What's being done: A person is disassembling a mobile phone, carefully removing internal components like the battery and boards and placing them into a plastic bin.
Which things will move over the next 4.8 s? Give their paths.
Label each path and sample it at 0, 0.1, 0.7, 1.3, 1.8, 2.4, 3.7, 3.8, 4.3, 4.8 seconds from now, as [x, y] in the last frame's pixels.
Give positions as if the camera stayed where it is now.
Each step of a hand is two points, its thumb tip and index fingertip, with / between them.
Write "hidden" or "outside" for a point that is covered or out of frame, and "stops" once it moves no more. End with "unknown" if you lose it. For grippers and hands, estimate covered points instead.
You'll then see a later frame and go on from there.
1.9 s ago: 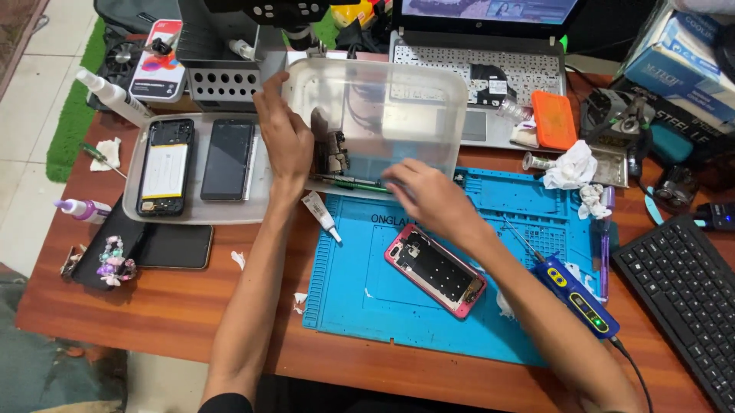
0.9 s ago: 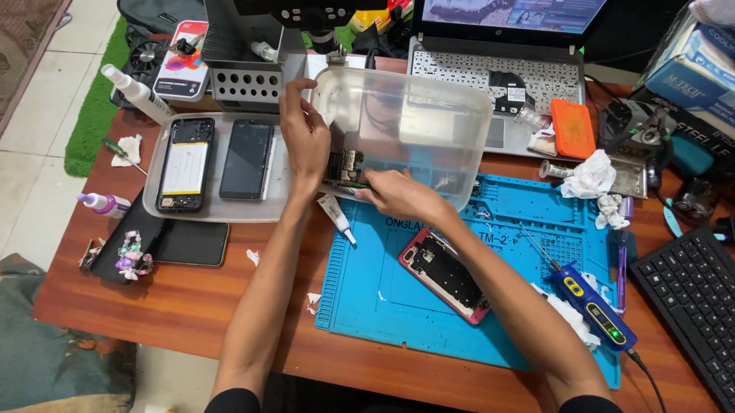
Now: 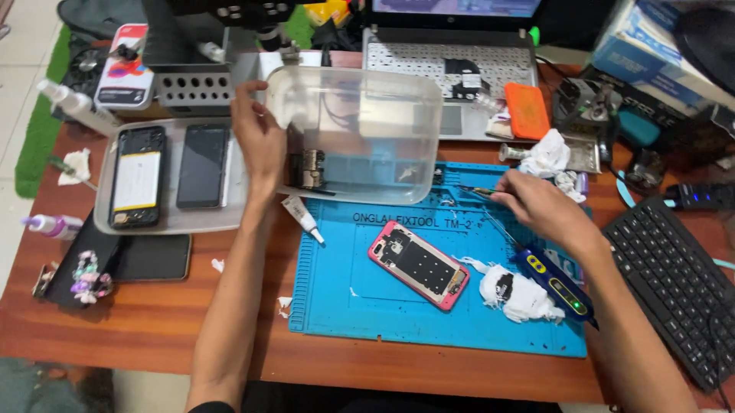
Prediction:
green-handled craft knife: [485, 192] [487, 191] [497, 188] hidden hidden hidden hidden [472, 202] stops
phone motherboard: [312, 169] [312, 169] [312, 169] [312, 169] [312, 169] [312, 169] [312, 169] [312, 169] [300, 169] [342, 145]
metal pry blade with dark handle: [294, 159] [294, 159] [294, 159] [294, 159] [294, 159] [294, 159] [294, 159] [294, 159] [285, 165] [323, 133]
left hand: [264, 114]/[267, 83] [264, 113]/[270, 82] [263, 115]/[269, 84] [265, 114]/[269, 86] [262, 113]/[268, 87] [264, 113]/[269, 87] [262, 113]/[270, 90] [262, 116]/[274, 94] [265, 119]/[280, 109] [262, 117]/[278, 104]
right hand: [495, 198]/[502, 197] [494, 197]/[500, 197] [494, 195]/[482, 187] [477, 188]/[476, 184] [476, 189]/[465, 184] [477, 190]/[474, 179] [434, 154]/[433, 144] [377, 168]/[374, 153] [293, 169]/[305, 147] [332, 134]/[342, 125]

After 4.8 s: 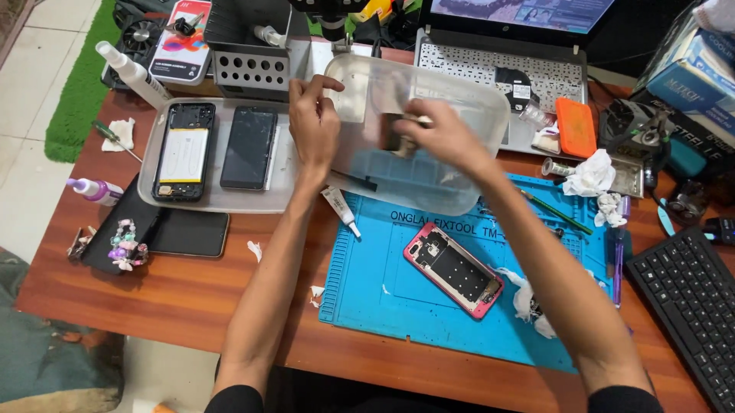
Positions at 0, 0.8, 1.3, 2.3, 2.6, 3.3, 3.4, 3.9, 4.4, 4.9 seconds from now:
clear plastic bin: [411, 134] [429, 137] [516, 129] [557, 182] [538, 157] [405, 125] [403, 117] [406, 110] stops
phone motherboard: [407, 140] [458, 167] [566, 153] [583, 193] [588, 204] [483, 168] [492, 168] [515, 176] [522, 170] [525, 164]
metal pry blade with dark handle: [390, 126] [430, 151] [540, 129] [599, 200] [571, 162] [454, 139] [464, 138] [494, 143] [505, 138] [504, 133]
left hand: [324, 104]/[342, 92] [329, 99]/[344, 59] [396, 109]/[381, 69] [436, 179]/[437, 200] [427, 129]/[436, 102] [322, 92]/[323, 65] [319, 92]/[322, 65] [327, 124]/[341, 84] [320, 117]/[336, 86] [316, 99]/[324, 83]
right hand: [392, 129]/[399, 121] [435, 148]/[427, 152] [550, 130]/[559, 136] [601, 192]/[601, 176] [583, 182]/[582, 161] [467, 145]/[459, 142] [475, 143]/[469, 140] [506, 152]/[499, 152] [510, 148]/[509, 145] [509, 142]/[510, 145]

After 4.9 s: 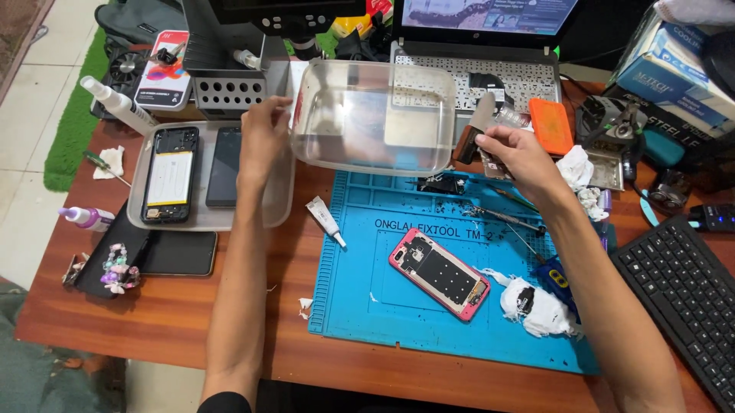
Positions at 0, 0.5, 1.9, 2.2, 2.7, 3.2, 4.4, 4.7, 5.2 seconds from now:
clear plastic bin: [373, 117] [365, 118] [359, 114] stops
phone motherboard: [494, 163] [472, 164] [428, 140] [380, 144] [346, 139] [231, 164] [161, 149] stops
metal pry blade with dark handle: [472, 134] [450, 136] [398, 126] [351, 135] [311, 127] hidden [378, 163] [406, 137] [371, 149]
left hand: [290, 115]/[296, 100] [288, 128]/[289, 100] [278, 125]/[279, 101] [265, 120]/[264, 97] [280, 117]/[279, 93] [131, 142]/[148, 101] [392, 135]/[387, 128] [386, 136]/[371, 113] [339, 104]/[337, 108]
right hand: [475, 143]/[476, 146] [452, 143]/[457, 145] [405, 124]/[399, 117] [354, 131]/[352, 129] [310, 121]/[314, 123] [222, 148]/[217, 142] [405, 160]/[396, 165] [456, 158]/[456, 141] [513, 223]/[513, 214]

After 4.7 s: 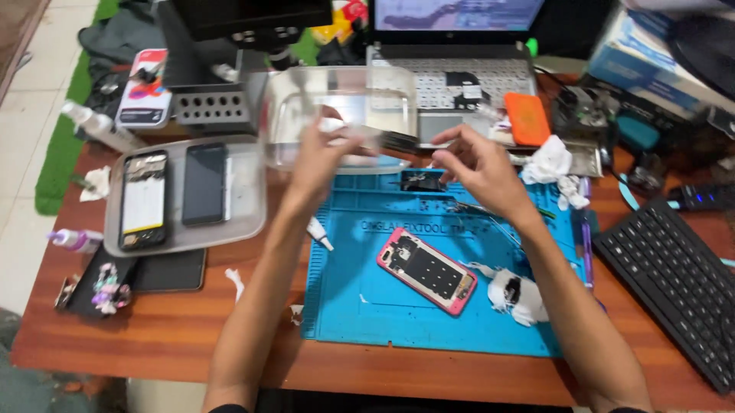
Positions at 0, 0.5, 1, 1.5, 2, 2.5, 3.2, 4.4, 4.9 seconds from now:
silver precision screwdriver: [477, 210] [477, 210] [472, 206] [465, 216] [452, 229] [449, 236] [446, 238] [441, 229] [437, 228]
metal pry blade with dark handle: [386, 139] [350, 152] stops
left hand: [365, 140]/[348, 118] [316, 112]/[314, 116] [435, 208]/[419, 215] [415, 205]/[419, 194] [429, 230]/[436, 206] [429, 231]/[424, 232] [420, 227]/[422, 229] [397, 199]/[402, 192] [335, 175]/[325, 187]
right hand: [433, 157]/[431, 140] [496, 216]/[495, 208] [488, 212]/[490, 206] [467, 227]/[469, 214] [456, 240]/[455, 227] [449, 248]/[450, 237] [447, 246]/[448, 240] [444, 239]/[444, 229] [441, 245]/[443, 231]

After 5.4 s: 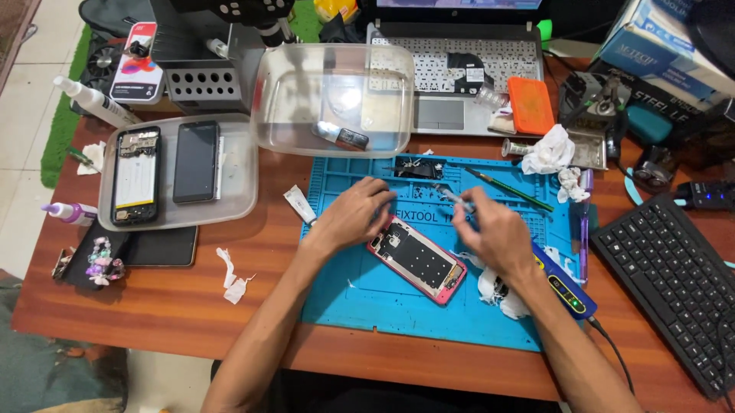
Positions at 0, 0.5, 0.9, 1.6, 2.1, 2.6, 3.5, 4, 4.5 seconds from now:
silver precision screwdriver: [455, 198] [453, 203] [431, 212] stops
left hand: [385, 209]/[391, 203] [377, 185]/[391, 175] [409, 208]/[416, 196] [413, 209]/[418, 200] [406, 204]/[404, 204] [407, 199]/[400, 200] [333, 177]/[333, 182] [319, 159]/[325, 157] [384, 201]/[384, 200]
right hand: [455, 213]/[462, 206] [456, 214]/[460, 207] [441, 225]/[440, 216] [438, 228]/[438, 216] [437, 226]/[436, 214] stops

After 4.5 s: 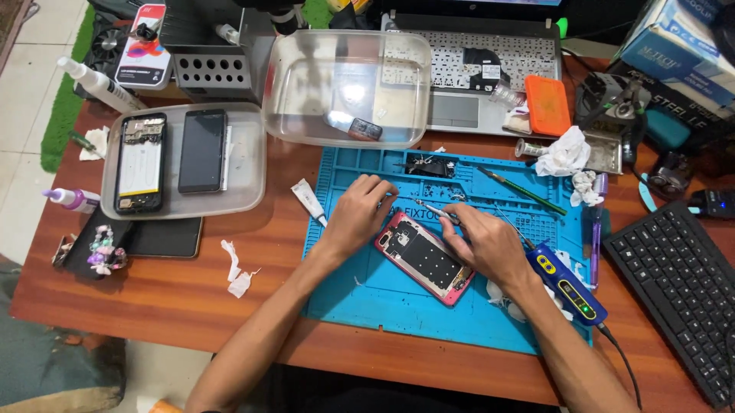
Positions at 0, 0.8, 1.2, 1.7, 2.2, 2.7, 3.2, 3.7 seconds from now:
silver precision screwdriver: [439, 212] [432, 215] [432, 216] [435, 215] [436, 215] [435, 214] [434, 221] [427, 221]
left hand: [395, 198]/[395, 196] [413, 209]/[414, 208] [412, 210]/[415, 207] [408, 207]/[413, 203] [349, 177]/[344, 179] [353, 176]/[349, 180] [408, 211]/[408, 197] [410, 219]/[406, 215]
right hand: [443, 225]/[443, 212] [438, 227]/[436, 215] [438, 227]/[437, 216] [440, 228]/[439, 216] [439, 228]/[440, 217] [439, 228]/[440, 217] [437, 232]/[436, 221] [427, 238]/[433, 221]

